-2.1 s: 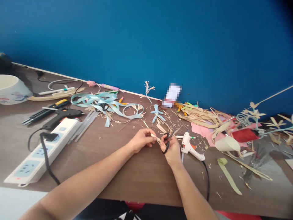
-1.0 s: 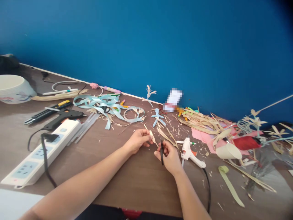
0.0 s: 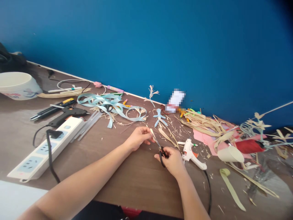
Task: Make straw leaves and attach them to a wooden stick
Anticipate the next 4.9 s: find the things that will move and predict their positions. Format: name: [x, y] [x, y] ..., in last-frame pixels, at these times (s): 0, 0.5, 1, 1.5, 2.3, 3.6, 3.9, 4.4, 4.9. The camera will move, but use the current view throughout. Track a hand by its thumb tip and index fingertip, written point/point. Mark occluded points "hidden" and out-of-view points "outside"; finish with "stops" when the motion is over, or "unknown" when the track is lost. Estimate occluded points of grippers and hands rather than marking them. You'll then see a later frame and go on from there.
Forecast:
black-handled scissors: [160, 150] [161, 150] [161, 150] [161, 151] [166, 151] [171, 145] [178, 153] [217, 168] [214, 164]
small straw leaf: [152, 133] [152, 133] [152, 132] [151, 132] [153, 137] [162, 152] [159, 163] [155, 126] [151, 125]
left hand: [154, 136]/[152, 136] [155, 135]/[151, 136] [154, 135]/[151, 135] [153, 132]/[150, 133] [153, 133]/[150, 135] [161, 151]/[160, 153] [157, 157]/[154, 157] [153, 131]/[152, 130] [151, 129]/[149, 128]
right hand: [156, 156]/[162, 158] [158, 153]/[163, 158] [159, 154]/[164, 159] [158, 153]/[165, 160] [159, 150]/[161, 154] [165, 153]/[166, 155] [176, 164]/[175, 167] [213, 168]/[223, 173] unknown

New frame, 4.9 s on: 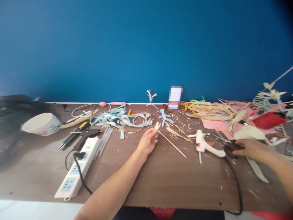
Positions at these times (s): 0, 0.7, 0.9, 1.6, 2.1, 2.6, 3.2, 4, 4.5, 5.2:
black-handled scissors: [233, 148] [226, 143] stops
small straw leaf: [157, 126] [153, 124] [163, 129] [167, 132] [168, 133] [168, 135] stops
thin wooden stick: [172, 144] [163, 137] [164, 123] [160, 128] [159, 130] [159, 130] [159, 130] [177, 131] [160, 129] [160, 132]
left hand: [157, 130]/[156, 130] [153, 129]/[153, 129] [160, 133]/[159, 133] [166, 136]/[165, 137] [166, 137]/[165, 138] [167, 138]/[165, 139] [166, 138]/[166, 141] [162, 138]/[161, 140] [165, 139]/[165, 140] [166, 141]/[165, 143]

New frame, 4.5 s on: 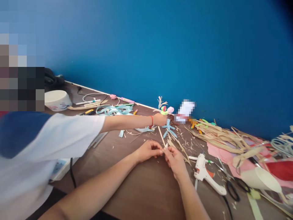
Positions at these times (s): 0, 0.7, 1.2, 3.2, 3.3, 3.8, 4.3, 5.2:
small straw leaf: [166, 147] [166, 148] [165, 148] [172, 145] [172, 144] [173, 144] [191, 147] [186, 147]
thin wooden stick: [163, 140] [160, 143] [159, 143] [175, 144] [176, 144] [176, 145] [195, 146] [192, 146]
light blue ribbon figure: [168, 128] hidden hidden [134, 100] [144, 103] [161, 113] [161, 113] [106, 90]
straw sprig with pale leaves: [161, 103] [161, 103] [161, 103] hidden [126, 97] [150, 91] [181, 130] hidden
left hand: [164, 153]/[163, 154] [165, 155]/[163, 156] [165, 156]/[162, 157] [137, 91]/[140, 99] [139, 92]/[143, 99] [160, 98]/[159, 100] [176, 137]/[173, 138] [118, 98]/[120, 100]
right hand: [164, 148]/[165, 154] [163, 150]/[166, 158] [163, 150]/[164, 158] [175, 144]/[173, 151] [175, 144]/[173, 151] [176, 144]/[173, 150] [193, 146]/[189, 152] [190, 146]/[186, 153]

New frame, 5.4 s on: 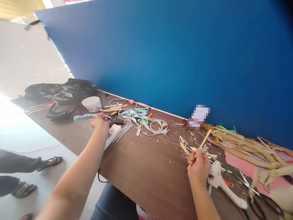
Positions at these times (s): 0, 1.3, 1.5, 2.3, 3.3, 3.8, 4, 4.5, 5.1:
small straw leaf: [194, 150] [167, 131] [169, 131] [176, 138] [182, 131] [182, 128] [181, 126] [181, 127] [179, 130]
thin wooden stick: [200, 149] [191, 146] [196, 145] [189, 140] [193, 135] [196, 132] [196, 132] [190, 126] [196, 130]
light blue ribbon figure: [86, 116] [95, 118] [95, 118] hidden hidden hidden hidden hidden hidden
left hand: [99, 113]/[99, 112] [168, 135]/[167, 136] [168, 135]/[168, 136] [175, 142]/[174, 142] [183, 133]/[180, 134] [183, 130]/[181, 131] [183, 128]/[181, 129] [180, 130]/[179, 131] [179, 134]/[177, 135]
right hand: [198, 148]/[195, 155] [189, 148]/[188, 147] [192, 149]/[191, 148] [185, 148]/[182, 149] [189, 138]/[187, 138] [191, 137]/[190, 137] [191, 136]/[189, 136] [184, 137]/[184, 137] [190, 135]/[190, 134]

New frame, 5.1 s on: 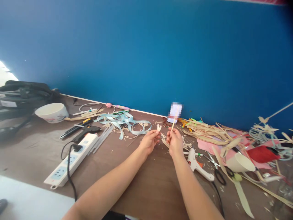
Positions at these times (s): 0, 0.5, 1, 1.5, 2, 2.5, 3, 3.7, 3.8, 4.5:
small straw leaf: [159, 128] [162, 138] [158, 146] [159, 148] [159, 148] [160, 148] [160, 148] [154, 137] [156, 139] [170, 129]
thin wooden stick: [173, 125] [156, 133] [152, 140] [153, 140] [154, 141] [155, 141] [155, 140] [167, 133] [165, 134] [168, 122]
left hand: [159, 132]/[158, 133] [160, 142]/[159, 144] [158, 148]/[158, 149] [158, 149]/[158, 151] [158, 149]/[157, 152] [159, 149]/[157, 152] [159, 149]/[157, 151] [154, 141]/[153, 142] [155, 143]/[154, 143] [157, 143]/[158, 143]
right hand: [168, 131]/[168, 130] [161, 140]/[161, 149] [158, 145]/[158, 154] [159, 146]/[160, 157] [159, 146]/[160, 156] [159, 146]/[161, 156] [160, 146]/[161, 155] [163, 142]/[163, 142] [160, 144]/[160, 142] [170, 133]/[171, 135]

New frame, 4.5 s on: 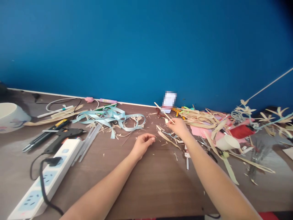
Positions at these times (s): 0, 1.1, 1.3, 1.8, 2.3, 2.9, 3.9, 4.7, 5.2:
thin wooden stick: [164, 113] [210, 181] [211, 182] [201, 160] [204, 146] [154, 128] [163, 128] stops
broad tapered straw strip: [165, 137] [172, 141] [176, 144] [163, 132] [147, 137] [150, 138] [153, 135] stops
left hand: [156, 139]/[156, 138] [164, 134]/[165, 134] [170, 140]/[171, 139] [162, 133]/[160, 134] [148, 133]/[145, 134] [150, 135]/[148, 134] [154, 139]/[152, 140] stops
right hand: [167, 125]/[168, 127] [197, 189]/[195, 194] [198, 191]/[196, 197] [193, 176]/[187, 175] [191, 158]/[173, 161] [152, 139]/[152, 142] [155, 139]/[155, 139] [155, 141]/[159, 141] [157, 139]/[159, 140]

